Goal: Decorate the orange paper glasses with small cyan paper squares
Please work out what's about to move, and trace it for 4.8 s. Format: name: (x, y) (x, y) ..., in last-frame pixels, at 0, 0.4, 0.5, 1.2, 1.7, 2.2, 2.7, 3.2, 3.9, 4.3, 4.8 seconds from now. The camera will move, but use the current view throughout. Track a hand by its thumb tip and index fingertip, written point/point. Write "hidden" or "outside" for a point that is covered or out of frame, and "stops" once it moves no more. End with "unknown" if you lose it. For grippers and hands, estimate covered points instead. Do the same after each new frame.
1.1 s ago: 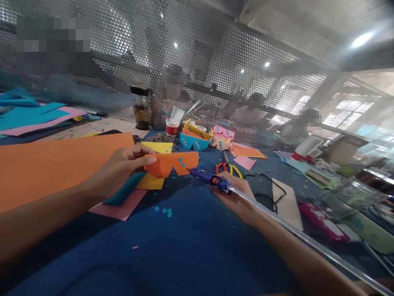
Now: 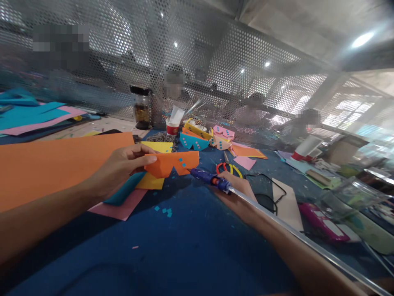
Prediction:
blue hot glue gun: (210, 178) (210, 178) (210, 178) (215, 177) (216, 172) (201, 198) (200, 203) (204, 194) (213, 179) (213, 182) (219, 174)
small cyan paper square: hidden hidden hidden hidden hidden (170, 212) (170, 212) (169, 204) (184, 165) (182, 171) (183, 170)
right hand: (214, 189)/(216, 186) (215, 189)/(218, 187) (215, 189)/(218, 188) (214, 188)/(217, 188) (207, 188)/(208, 187) (201, 218)/(200, 209) (201, 220)/(205, 217) (202, 214)/(203, 205) (215, 189)/(213, 184) (213, 194)/(211, 188) (209, 188)/(212, 185)

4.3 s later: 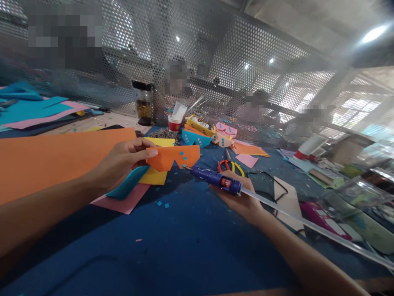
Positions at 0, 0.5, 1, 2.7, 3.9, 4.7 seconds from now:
orange paper glasses: (175, 157) (175, 157) (175, 158) (178, 173) stops
blue hot glue gun: (215, 178) (221, 170) (216, 177) (220, 169) (213, 191) (207, 195)
small cyan paper square: (184, 167) (185, 165) (179, 177) (180, 196) stops
left hand: (160, 152)/(157, 151) (160, 152)/(157, 151) (160, 152)/(159, 151) (170, 168)/(169, 166) (170, 166)/(167, 163) (169, 165)/(166, 164)
right hand: (215, 190)/(213, 184) (211, 184)/(214, 181) (208, 192)/(210, 188) (212, 187)/(215, 188) (210, 204)/(210, 200) (207, 206)/(206, 204)

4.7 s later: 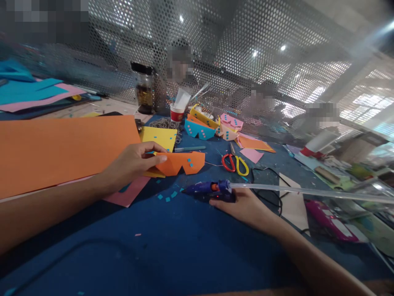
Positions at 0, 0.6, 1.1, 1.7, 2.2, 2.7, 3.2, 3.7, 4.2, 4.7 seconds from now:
blue hot glue gun: (211, 190) (216, 183) (219, 185) (225, 180) (207, 196) (200, 197) (206, 190) (228, 172) (222, 177) (221, 179)
small cyan paper square: (182, 190) (184, 183) (180, 185) (182, 201) stops
small cyan paper square: (167, 199) (167, 199) (167, 199) (167, 199) (167, 199) (167, 199) (172, 190) (191, 164) (195, 165) (195, 165)
right hand: (210, 202)/(209, 200) (213, 195)/(213, 192) (214, 198)/(214, 195) (216, 196)/(218, 195) (207, 210)/(209, 207) (201, 209)/(207, 210) (203, 202)/(203, 197) (220, 182)/(221, 181) (225, 188)/(222, 186) (227, 190)/(222, 183)

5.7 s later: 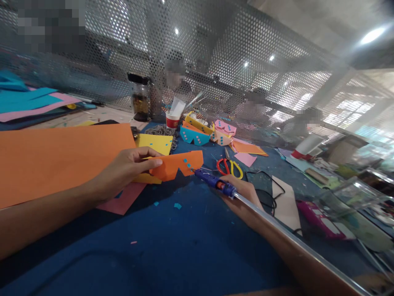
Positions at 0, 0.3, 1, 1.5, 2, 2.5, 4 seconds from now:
blue hot glue gun: (215, 182) (216, 182) (225, 176) (221, 179) (219, 178) (223, 176) (217, 179)
left hand: (164, 162)/(162, 162) (164, 161)/(162, 162) (164, 161)/(163, 162) (162, 161)/(161, 160) (163, 160)/(161, 161) (163, 159)/(161, 160) (163, 160)/(163, 150)
right hand: (221, 193)/(216, 186) (221, 193)/(216, 187) (219, 184)/(221, 184) (218, 187)/(220, 188) (217, 187)/(220, 189) (218, 184)/(222, 187) (224, 191)/(223, 175)

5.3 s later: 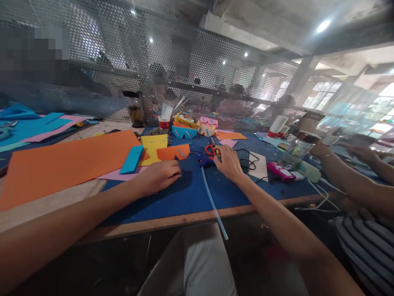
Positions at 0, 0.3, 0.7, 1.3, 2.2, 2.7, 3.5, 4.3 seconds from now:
left hand: (180, 174)/(178, 178) (178, 173)/(179, 176) (174, 171)/(177, 175) (174, 170)/(178, 173) (177, 168)/(174, 171) (169, 166)/(162, 172) (172, 169)/(173, 172) (172, 168)/(174, 170)
right hand: (216, 156)/(214, 150) (212, 149)/(209, 146) (178, 175)/(181, 172) (183, 170)/(181, 171) (179, 162)/(178, 166) (180, 172)/(179, 173) stops

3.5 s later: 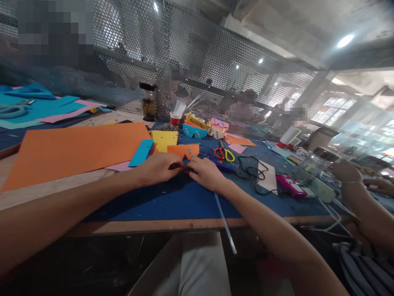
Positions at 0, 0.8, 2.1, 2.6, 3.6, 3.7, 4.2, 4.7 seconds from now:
left hand: (181, 168)/(182, 171) (182, 167)/(183, 170) (189, 165)/(185, 170) (187, 165)/(183, 169) (182, 173)/(178, 177) (182, 175)/(178, 177) (175, 160)/(177, 163) (177, 159)/(178, 163)
right hand: (187, 171)/(186, 170) (188, 170)/(187, 170) (189, 163)/(188, 165) (187, 162)/(189, 164) (190, 164)/(193, 168) (193, 164)/(190, 165) (189, 177)/(175, 178) (187, 175)/(181, 175)

